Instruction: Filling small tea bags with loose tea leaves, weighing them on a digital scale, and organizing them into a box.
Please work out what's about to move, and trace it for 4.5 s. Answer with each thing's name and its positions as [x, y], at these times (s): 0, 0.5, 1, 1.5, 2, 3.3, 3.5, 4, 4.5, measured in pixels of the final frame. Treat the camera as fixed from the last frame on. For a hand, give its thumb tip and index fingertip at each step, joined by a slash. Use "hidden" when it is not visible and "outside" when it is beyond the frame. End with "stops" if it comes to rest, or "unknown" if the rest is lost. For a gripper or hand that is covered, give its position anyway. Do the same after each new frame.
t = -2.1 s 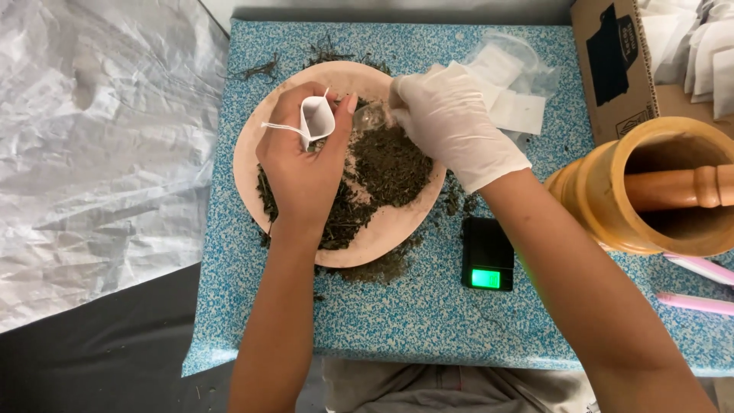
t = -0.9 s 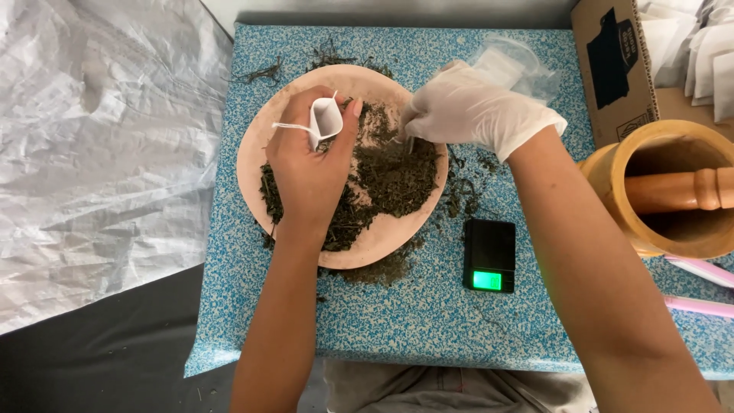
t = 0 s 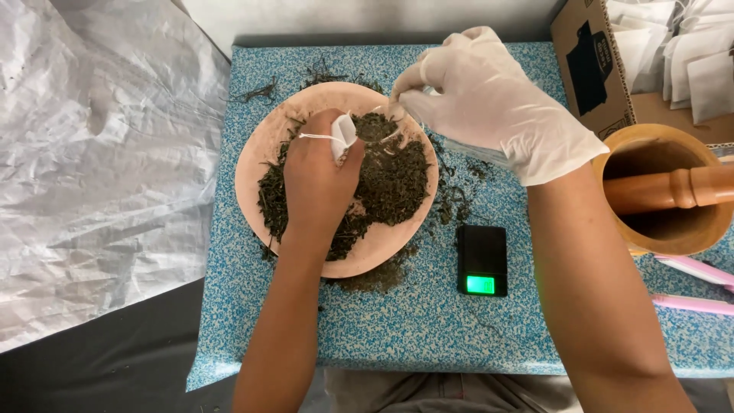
white drawstring tea bag: [343, 137] [354, 141] [361, 158] [343, 141] [324, 139] [362, 149] [361, 149] [354, 147] [346, 145]
clear plastic spoon: [376, 126] [372, 132] hidden hidden hidden [383, 129] [382, 137] [377, 116] [372, 90]
left hand: [357, 142]/[344, 123] [365, 154]/[348, 126] [370, 155]/[361, 130] [364, 135]/[347, 125] [348, 129]/[329, 122] [377, 152]/[362, 133] [371, 153]/[360, 137] [357, 166]/[361, 122] [368, 138]/[348, 130]
right hand: [409, 93]/[395, 107] [402, 102]/[411, 128] [385, 135]/[383, 107] [411, 65]/[420, 75] [447, 78]/[445, 112] [404, 106]/[407, 121] [400, 111]/[401, 123] [402, 103]/[395, 144] [453, 50]/[438, 77]

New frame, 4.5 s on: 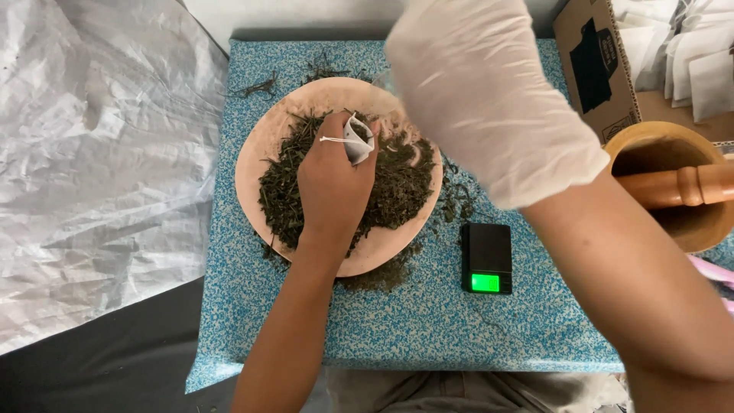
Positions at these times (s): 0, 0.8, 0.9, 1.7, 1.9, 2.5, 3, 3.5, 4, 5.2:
white drawstring tea bag: [358, 139] [400, 163] [423, 178] [513, 160] [512, 160] [491, 200] [517, 238] [514, 233] [514, 233] [600, 239]
clear plastic spoon: [384, 83] hidden hidden hidden hidden [384, 146] stops
left hand: [377, 132]/[356, 123] [394, 131]/[422, 87] [431, 146]/[450, 93] [488, 162]/[487, 151] [491, 169]/[489, 155] [474, 187]/[469, 176] [494, 218]/[484, 203] [502, 185]/[501, 159] [497, 195]/[504, 175] [636, 241]/[633, 202]
right hand: [471, 41]/[454, 69] [414, 149]/[397, 118] [427, 172]/[414, 151] [533, 166]/[543, 151] [525, 168]/[533, 147] [519, 187]/[514, 199] [564, 244]/[561, 212] [593, 263]/[587, 247] [568, 243]/[553, 237] [660, 239]/[662, 213]

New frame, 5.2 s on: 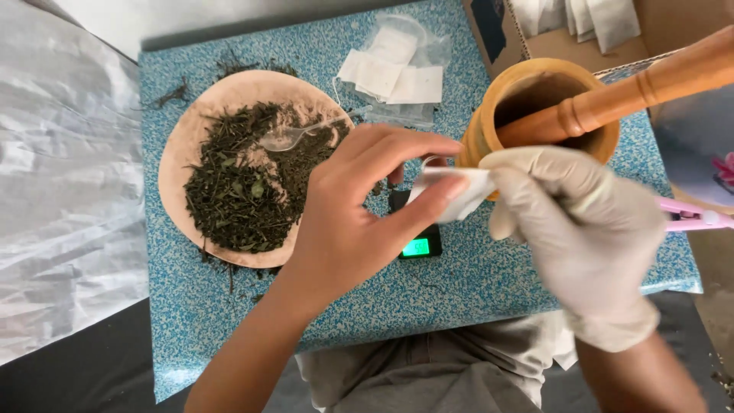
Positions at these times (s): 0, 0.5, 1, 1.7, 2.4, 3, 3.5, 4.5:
white drawstring tea bag: [453, 193] [564, 130] [592, 30] outside outside outside stops
black digital scale: [416, 227] [416, 227] [416, 227] [416, 227] [416, 227] [416, 227] [410, 222] [397, 200]
left hand: [456, 190]/[458, 153] [560, 105]/[562, 94] outside [367, 142]/[370, 117] [342, 163]/[345, 139] [322, 101]/[323, 71] [280, 116]/[276, 90] [280, 115]/[277, 88]
right hand: [498, 183]/[500, 158] [615, 89]/[605, 90] [668, 36]/[615, 3] outside outside [513, 107]/[538, 127] [411, 261]/[396, 175] [399, 244]/[376, 160]

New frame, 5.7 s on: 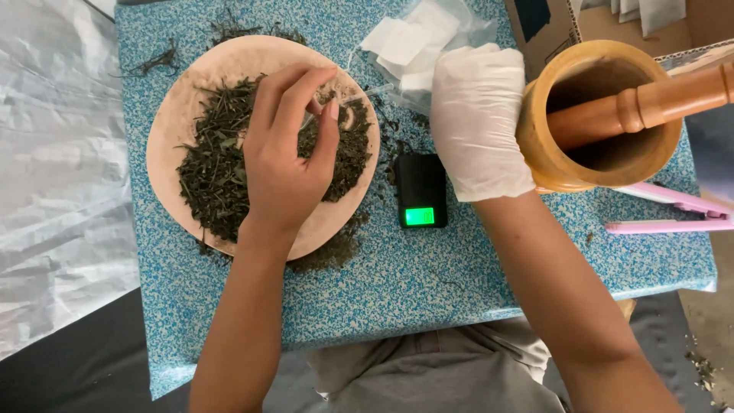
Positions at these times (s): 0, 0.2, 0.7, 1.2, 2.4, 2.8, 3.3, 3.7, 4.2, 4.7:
white drawstring tea bag: [420, 76] [414, 57] [397, 121] [308, 84] [305, 83] [358, 95] [385, 131] [392, 154] [379, 151] [367, 159]
flat white tea bag: [391, 40] [391, 40] [391, 40] [391, 40] outside [427, 44] stops
left hand: [331, 103]/[336, 74] [337, 105]/[340, 73] [374, 121]/[376, 94] [299, 75]/[302, 70] [293, 77]/[296, 71] [353, 108]/[347, 105] [397, 140]/[391, 131] [406, 158]/[414, 138] [395, 149]/[400, 134] [390, 148]/[385, 134]
right hand: [483, 85]/[471, 83] [474, 73]/[454, 65] [384, 149]/[380, 155] [389, 115]/[400, 77] [428, 78]/[474, 2] [417, 97]/[419, 54] [402, 132]/[408, 119] [393, 150]/[397, 147] [389, 156]/[384, 154] [370, 171]/[389, 158]

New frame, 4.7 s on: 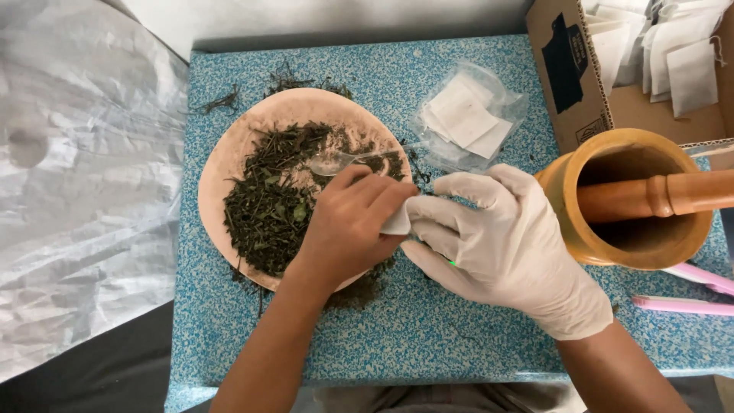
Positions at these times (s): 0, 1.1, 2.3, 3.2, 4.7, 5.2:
white drawstring tea bag: [398, 218] [248, 158] [244, 157] [318, 154] [329, 168] [336, 163]
clear plastic spoon: [333, 164] [335, 153] [353, 186] [345, 151] [335, 164] [323, 163]
left hand: [419, 207]/[416, 194] [274, 127]/[256, 136] [264, 127]/[249, 137] [329, 155]/[319, 144] [361, 163]/[355, 154] [364, 164]/[348, 141]
right hand: [400, 231]/[418, 220] [356, 153]/[356, 142] [383, 184]/[376, 182] [395, 151]/[385, 130] [422, 84]/[426, 134] [414, 80]/[424, 139]

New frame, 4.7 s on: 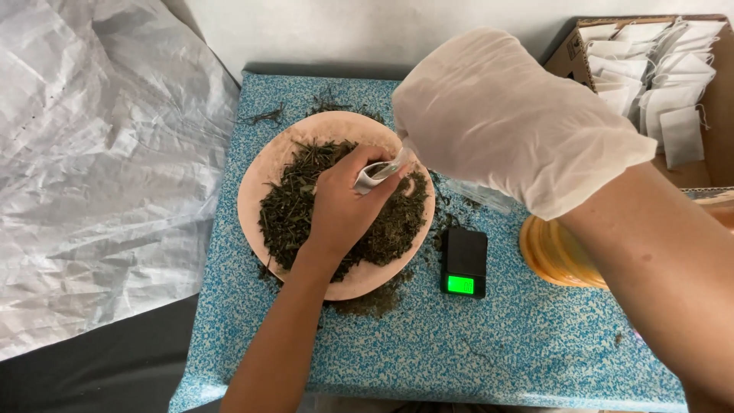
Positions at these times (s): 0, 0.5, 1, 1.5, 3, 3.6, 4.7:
white drawstring tea bag: [374, 176] [377, 174] [321, 151] [330, 154] [380, 172] [381, 178] [385, 178]
clear plastic spoon: [392, 166] [389, 162] [417, 177] [411, 198] [390, 170] [387, 173] [405, 171]
left hand: [404, 173]/[396, 167] [404, 176]/[389, 156] [347, 140]/[336, 137] [354, 139]/[343, 143] [367, 177]/[379, 153] [397, 172]/[388, 164] [398, 178]/[395, 163]
right hand: [470, 109]/[470, 150] [469, 103]/[473, 151] [455, 142]/[471, 151] [428, 176]/[439, 183] [427, 159]/[411, 167] [442, 164]/[427, 171] [489, 136]/[482, 173]

